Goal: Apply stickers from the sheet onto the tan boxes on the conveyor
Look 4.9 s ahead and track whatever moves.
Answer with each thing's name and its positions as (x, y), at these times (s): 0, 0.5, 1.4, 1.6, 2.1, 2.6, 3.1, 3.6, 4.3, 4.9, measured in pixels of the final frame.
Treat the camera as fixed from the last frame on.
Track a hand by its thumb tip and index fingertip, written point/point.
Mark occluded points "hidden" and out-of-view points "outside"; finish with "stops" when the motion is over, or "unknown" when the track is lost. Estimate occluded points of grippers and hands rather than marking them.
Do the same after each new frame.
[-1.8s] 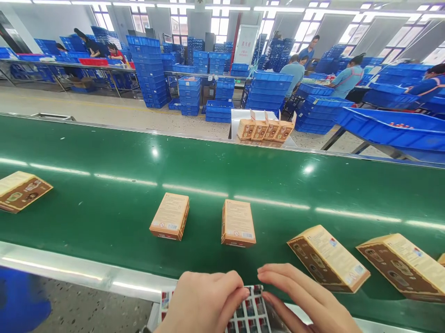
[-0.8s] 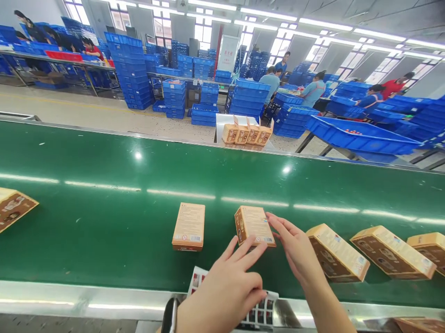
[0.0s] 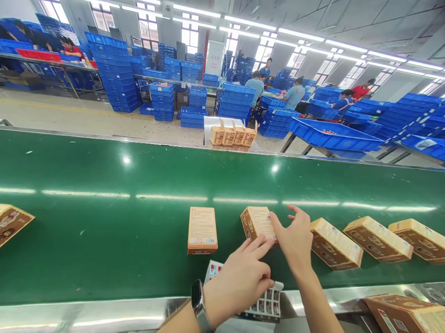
sheet of holographic stickers: (245, 291) (251, 304) (228, 299) (232, 300) (246, 297) outside outside outside outside outside
left hand: (275, 287)/(270, 290) (252, 277)/(255, 277) (244, 283)/(244, 286) (251, 284)/(250, 288) (264, 281)/(264, 285) outside outside unknown
right hand: (271, 211)/(283, 208) (266, 267)/(260, 262) (254, 220)/(251, 222) (259, 220)/(256, 222) (284, 217)/(289, 213) outside outside unknown

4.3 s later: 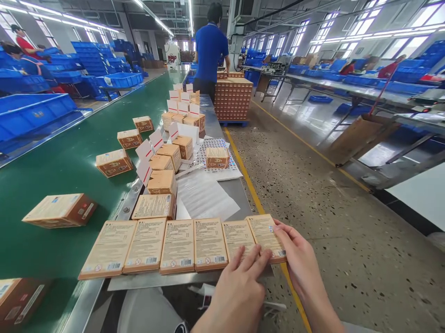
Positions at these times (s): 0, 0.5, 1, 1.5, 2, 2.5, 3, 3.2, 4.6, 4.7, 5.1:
sheet of holographic stickers: (233, 301) (229, 298) outside outside hidden outside outside outside hidden hidden hidden
tan and brown box: (266, 237) (268, 236) (168, 303) outside hidden hidden hidden hidden hidden hidden hidden
left hand: (269, 300)/(264, 299) (266, 298)/(266, 286) unknown
right hand: (272, 225)/(271, 226) (273, 219)/(278, 217) unknown

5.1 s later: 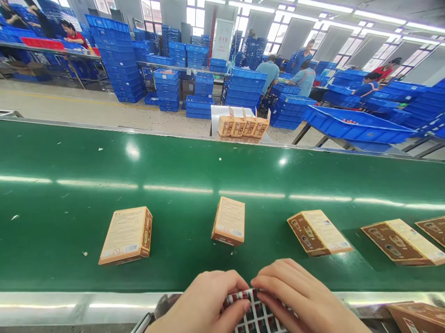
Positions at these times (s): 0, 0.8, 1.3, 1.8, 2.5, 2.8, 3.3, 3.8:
sheet of holographic stickers: (254, 314) (243, 314) (277, 328) (292, 329) (261, 321) (254, 314) (261, 324) (270, 328)
tan and brown box: (229, 220) (242, 246) (259, 246) (275, 243) (305, 249) stops
left hand: (241, 306)/(246, 308) (247, 325)/(249, 320) (255, 319)/(259, 318) (277, 315)/(278, 316) (249, 307)/(251, 305) (248, 291)/(247, 296) (243, 314)/(246, 321) (257, 315)/(260, 323)
right hand: (267, 288)/(251, 296) (251, 238)/(251, 203) (269, 231)/(265, 240) (289, 229)/(297, 223) (278, 299)/(266, 290) (280, 298)/(258, 298) (259, 219)/(253, 224) (272, 220)/(280, 218)

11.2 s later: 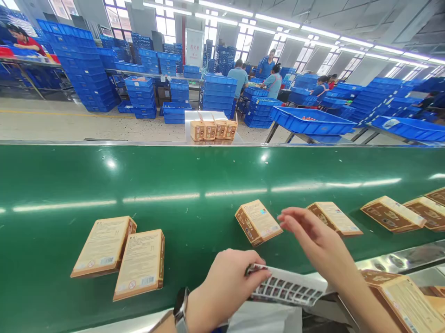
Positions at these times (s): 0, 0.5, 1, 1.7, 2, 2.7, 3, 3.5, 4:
sheet of holographic stickers: (282, 285) (244, 321) (231, 315) outside outside (222, 324) (232, 310) (247, 311) (260, 312)
left hand: (269, 275)/(266, 280) (231, 292)/(220, 318) (204, 296)/(203, 325) (221, 324)/(214, 327) (232, 323)/(226, 327) (224, 307)/(218, 322) (213, 291)/(214, 307) (234, 291)/(239, 302) (253, 285)/(258, 294)
right hand: (280, 220)/(277, 218) (249, 290)/(238, 286) unknown

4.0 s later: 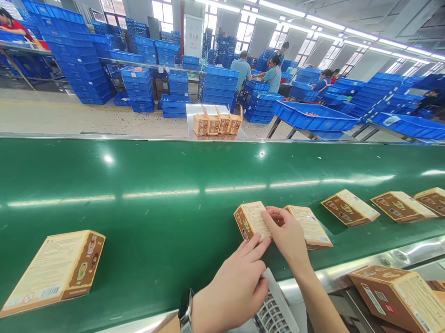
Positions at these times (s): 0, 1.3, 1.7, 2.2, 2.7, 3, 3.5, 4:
sheet of holographic stickers: (271, 307) (240, 318) (234, 316) (235, 317) (238, 328) (239, 329) (235, 330) (238, 324)
left hand: (263, 281)/(268, 290) (241, 292)/(234, 308) (228, 295)/(230, 308) (241, 317)/(240, 310) (227, 328)/(221, 327) (224, 329)/outside (214, 311)/(205, 331) (244, 294)/(236, 315)
right hand: (262, 209)/(264, 212) (260, 303)/(253, 309) (258, 296)/(259, 311) (252, 309)/(254, 324) (264, 304)/(266, 323) (269, 313)/(262, 319) (263, 317)/(250, 323) (273, 305)/(262, 293)

